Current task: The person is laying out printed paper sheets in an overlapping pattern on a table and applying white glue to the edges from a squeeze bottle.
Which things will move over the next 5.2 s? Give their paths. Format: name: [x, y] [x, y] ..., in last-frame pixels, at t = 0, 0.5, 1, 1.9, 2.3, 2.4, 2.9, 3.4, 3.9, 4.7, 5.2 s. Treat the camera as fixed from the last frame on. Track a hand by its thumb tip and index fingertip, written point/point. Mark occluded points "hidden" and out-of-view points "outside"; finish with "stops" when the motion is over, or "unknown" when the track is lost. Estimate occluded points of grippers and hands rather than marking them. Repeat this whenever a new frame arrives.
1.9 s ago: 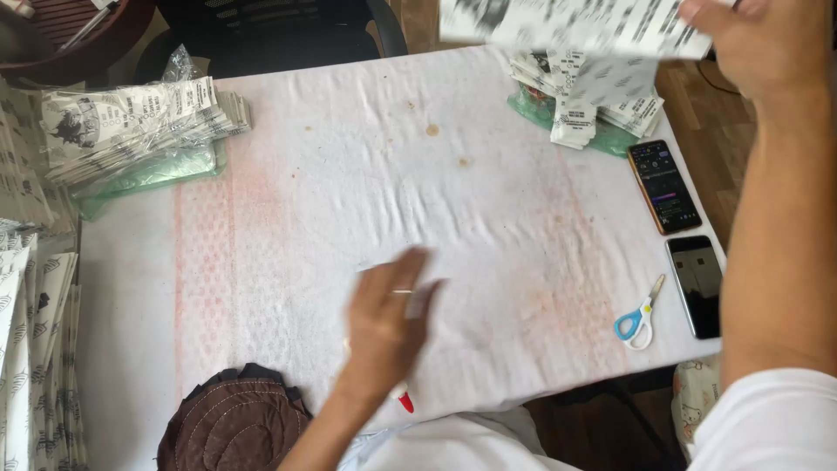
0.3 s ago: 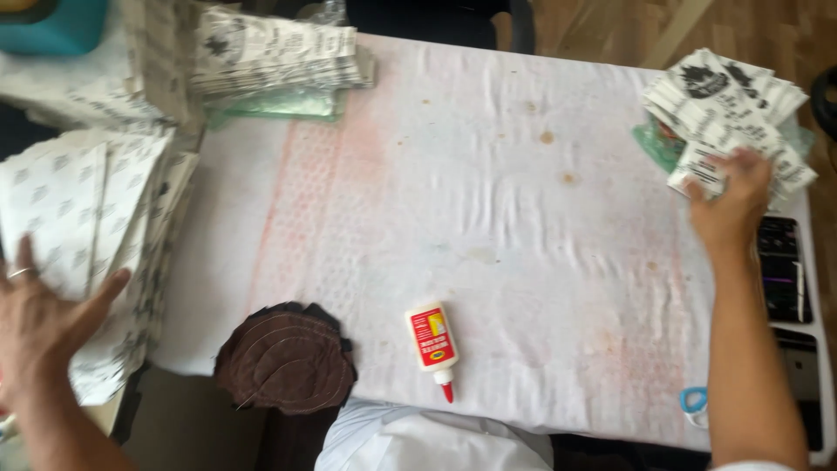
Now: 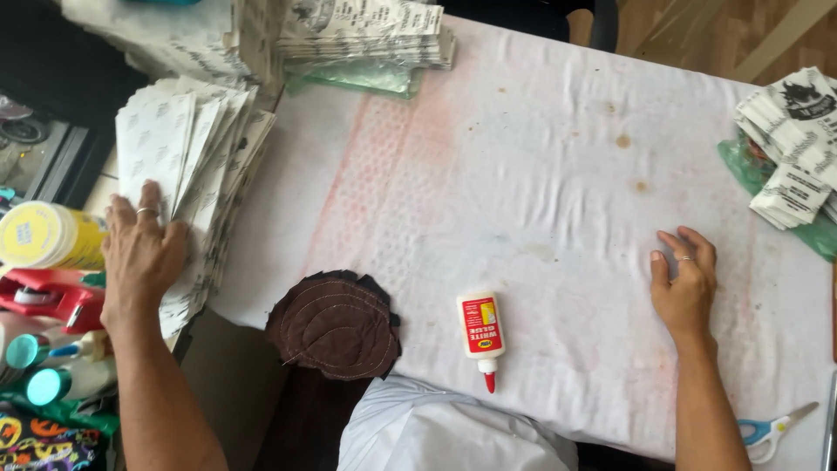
tapered printed paper sheet: hidden [187, 179] [566, 179] [632, 214] [641, 222] [643, 222] [638, 222] [645, 224] [741, 250] [750, 257] [750, 257]
tapered printed paper sheet: hidden hidden [532, 157] [574, 192] [574, 192] [574, 192] [574, 192] [577, 194] [671, 230] [683, 230] [685, 231]
tapered printed paper sheet: hidden hidden [510, 166] [527, 191] stops
left hand: [176, 221]/[148, 179] [207, 237]/[210, 173] [577, 223]/[548, 205] [579, 311]/[587, 299] [595, 323]/[594, 313] [596, 320]/[591, 314] [597, 311]/[591, 307] [567, 295]/[593, 266] [620, 321]/[647, 300] [625, 315]/[623, 310] [611, 308]/[624, 300]
right hand: [661, 254]/[663, 234] [660, 253]/[662, 234] [545, 269]/[545, 244] [606, 314]/[613, 300] [619, 321]/[623, 318] [620, 318]/[625, 317] [619, 313]/[626, 316] [612, 312]/[615, 289] [695, 329]/[708, 307] [646, 320]/[651, 324] [653, 323]/[654, 316]

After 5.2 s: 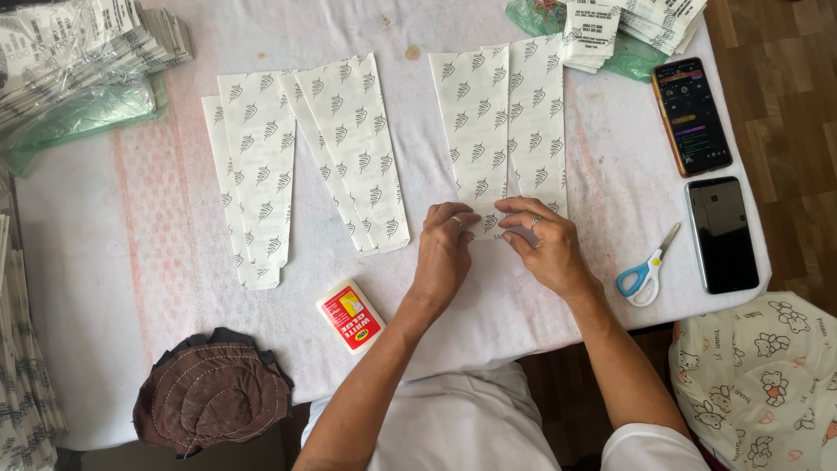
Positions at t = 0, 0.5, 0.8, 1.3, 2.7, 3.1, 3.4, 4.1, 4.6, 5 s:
tapered printed paper sheet: [475, 135] [484, 138] [495, 143] stops
tapered printed paper sheet: [356, 148] [356, 148] [356, 148] [451, 139] [442, 142] [440, 147] stops
tapered printed paper sheet: [324, 160] [324, 160] [324, 160] [324, 160] [324, 160] [324, 160] [356, 151] [387, 153] stops
left hand: [469, 233]/[477, 220] [487, 235]/[498, 208] [458, 227]/[469, 196] [471, 221]/[471, 186] [455, 239]/[453, 236] [418, 224]/[422, 212] [399, 222]/[390, 187] [405, 255]/[407, 238] [407, 259]/[406, 249] [405, 258]/[404, 248]
right hand: [504, 232]/[499, 227] [544, 225]/[544, 196] [544, 225]/[544, 195] [499, 238]/[495, 209] [466, 240]/[473, 241] [472, 238]/[463, 227] [473, 239]/[459, 226] [437, 250]/[425, 238] [422, 253]/[427, 250] [425, 252]/[431, 252]

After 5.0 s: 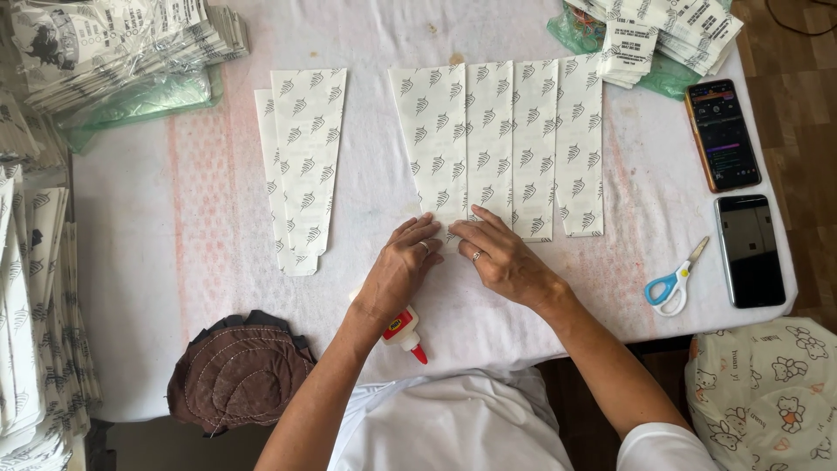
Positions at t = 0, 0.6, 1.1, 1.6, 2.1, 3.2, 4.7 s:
tapered printed paper sheet: [309, 160] [309, 160] [309, 160] [309, 160] [309, 160] [380, 149] [384, 157]
left hand: [441, 254]/[440, 244] [441, 244]/[440, 240] [438, 242]/[442, 233] [435, 242]/[447, 221] [416, 231]/[422, 213] [405, 229]/[405, 194] [386, 249]/[391, 238]
right hand: [460, 249]/[466, 249] [459, 244]/[465, 245] [457, 245]/[459, 237] [486, 239]/[485, 216] [454, 241]/[449, 219] [446, 246]/[442, 224] [413, 250]/[410, 244]

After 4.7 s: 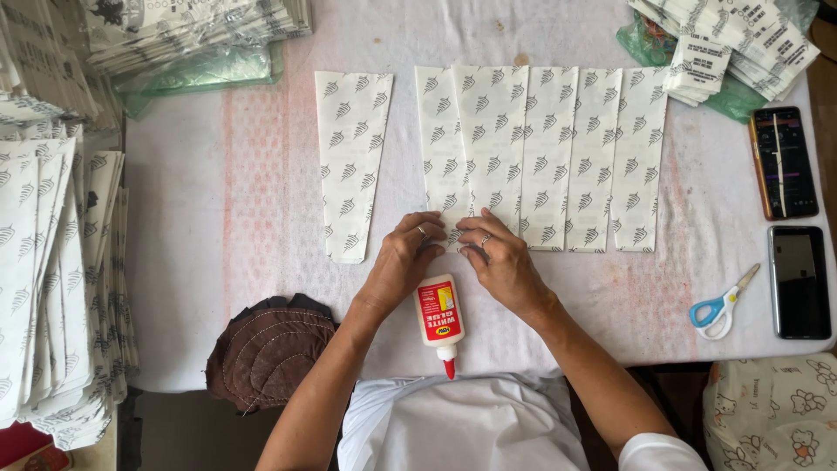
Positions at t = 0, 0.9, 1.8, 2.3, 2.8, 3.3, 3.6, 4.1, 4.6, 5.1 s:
tapered printed paper sheet: [351, 162] [403, 154] [399, 154] [401, 153] [399, 153] [377, 170] stops
tapered printed paper sheet: hidden hidden hidden hidden hidden outside outside [169, 165] [378, 138] [368, 138]
tapered printed paper sheet: hidden hidden hidden hidden hidden hidden hidden [111, 199] [187, 192] [187, 192]
tapered printed paper sheet: hidden hidden hidden hidden hidden hidden hidden [38, 238] [100, 226] [100, 226]
tapered printed paper sheet: hidden hidden hidden hidden hidden hidden hidden [46, 233] [109, 226] [109, 226]
left hand: [436, 246]/[444, 236] [419, 223]/[425, 195] [400, 253]/[397, 243] [399, 246]/[398, 243] [395, 241]/[399, 237] [172, 235]/[113, 233] [54, 324]/outside [166, 252]/[170, 254] [358, 222]/[359, 189] [358, 214]/[360, 182]
right hand: [462, 249]/[461, 243] [464, 249]/[448, 236] [412, 256]/[414, 247] [411, 246]/[416, 241] [414, 241]/[413, 239] [416, 242]/[410, 238] [415, 243]/[409, 237] [413, 244]/[408, 238] [413, 245]/[404, 235] [414, 245]/[401, 234]

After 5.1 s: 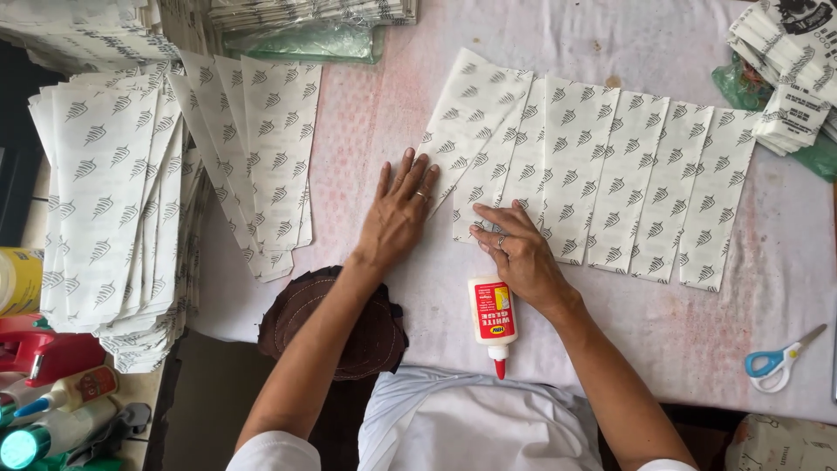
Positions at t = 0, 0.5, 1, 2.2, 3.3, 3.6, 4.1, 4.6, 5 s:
tapered printed paper sheet: [464, 128] [444, 137] [440, 141] stops
tapered printed paper sheet: [280, 150] [280, 150] [280, 150] [280, 150] [372, 141] stops
left hand: [432, 200]/[440, 170] [426, 217]/[430, 197] [419, 243]/[421, 229] [397, 223]/[408, 215] [398, 205]/[397, 169] [399, 205]/[400, 169] [404, 200]/[403, 163] [368, 235]/[369, 219] [369, 240]/[368, 229]
right hand: [482, 240]/[470, 228] [475, 238]/[464, 224] [430, 246]/[432, 232] [438, 236]/[432, 226] [437, 236]/[422, 221] [438, 236]/[422, 222] [437, 236]/[422, 221] [390, 239]/[387, 224] [386, 241]/[388, 238]

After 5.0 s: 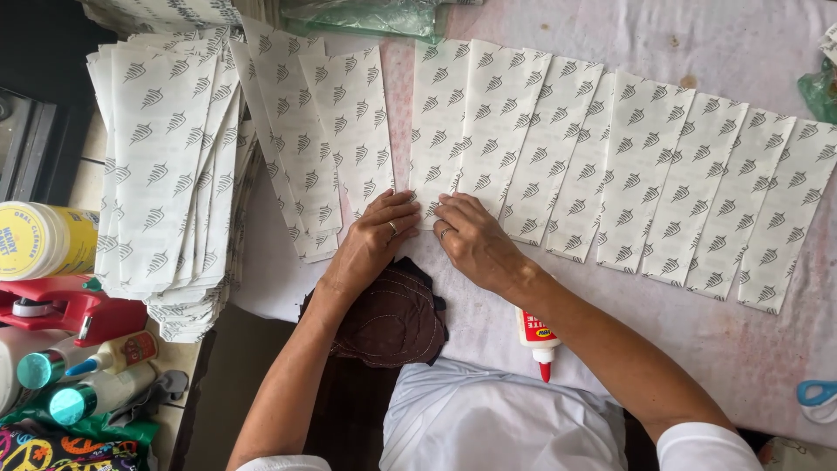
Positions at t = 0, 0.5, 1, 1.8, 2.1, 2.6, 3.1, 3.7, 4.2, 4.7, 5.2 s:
tapered printed paper sheet: [357, 133] [357, 133] [352, 130] [386, 126] stops
tapered printed paper sheet: [297, 139] [297, 139] [297, 139] [297, 139] [297, 139] [297, 139] [300, 132] [303, 132] [315, 132] stops
tapered printed paper sheet: [264, 141] [264, 141] [264, 141] [264, 141] [264, 141] [264, 141] [276, 125] [280, 115] [136, 113] [160, 153] [160, 153]
left hand: [422, 228]/[421, 217] [423, 216]/[419, 213] [374, 202]/[382, 177] [373, 232]/[373, 217] [373, 223]/[373, 215] [366, 216]/[370, 210] [285, 192]/[264, 160] [282, 181]/[270, 150] [87, 186]/[45, 145] [313, 230]/[319, 214] [318, 230]/[315, 212]
right hand: [435, 231]/[438, 228] [438, 222]/[444, 222] [439, 223]/[436, 215] [379, 232]/[387, 224] [385, 222]/[390, 223] [392, 221]/[390, 218] [360, 214]/[327, 212] [349, 223]/[324, 221] [376, 222]/[327, 214] [333, 229]/[335, 225] [335, 221]/[341, 223]

